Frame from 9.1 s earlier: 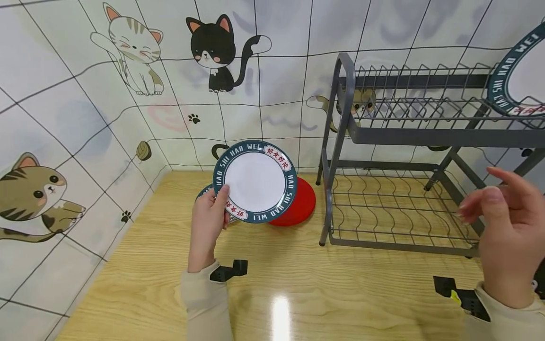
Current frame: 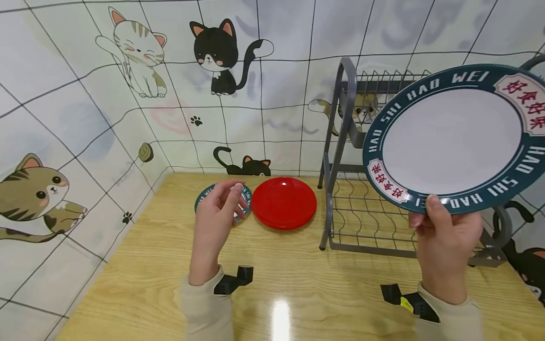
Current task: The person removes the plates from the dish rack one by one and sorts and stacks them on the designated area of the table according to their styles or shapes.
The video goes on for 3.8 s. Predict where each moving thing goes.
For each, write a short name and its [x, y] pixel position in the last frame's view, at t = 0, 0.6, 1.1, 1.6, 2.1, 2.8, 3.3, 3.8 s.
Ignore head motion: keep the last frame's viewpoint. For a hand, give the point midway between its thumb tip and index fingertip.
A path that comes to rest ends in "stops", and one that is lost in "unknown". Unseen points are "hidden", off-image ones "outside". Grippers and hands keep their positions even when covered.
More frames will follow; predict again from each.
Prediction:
white plate with teal lettered rim: [453, 140] [389, 155] [349, 167] [316, 179] [294, 183] [270, 185] [260, 191] [247, 194]
left hand: [245, 186] [273, 198] [295, 214] [308, 235] [291, 231] [270, 225] [264, 224] [255, 227]
right hand: [443, 192] [398, 199] [370, 204] [351, 208] [327, 213] [298, 220] [286, 218] [271, 216]

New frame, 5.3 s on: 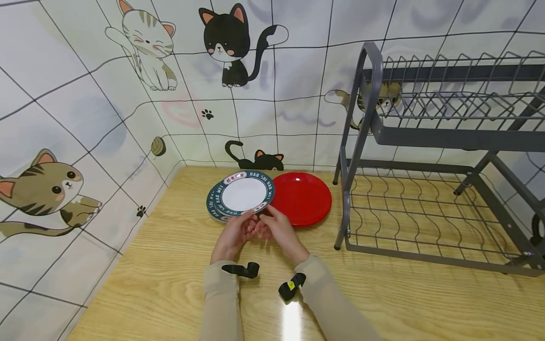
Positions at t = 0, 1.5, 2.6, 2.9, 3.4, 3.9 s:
right hand: [264, 210] [260, 218] stops

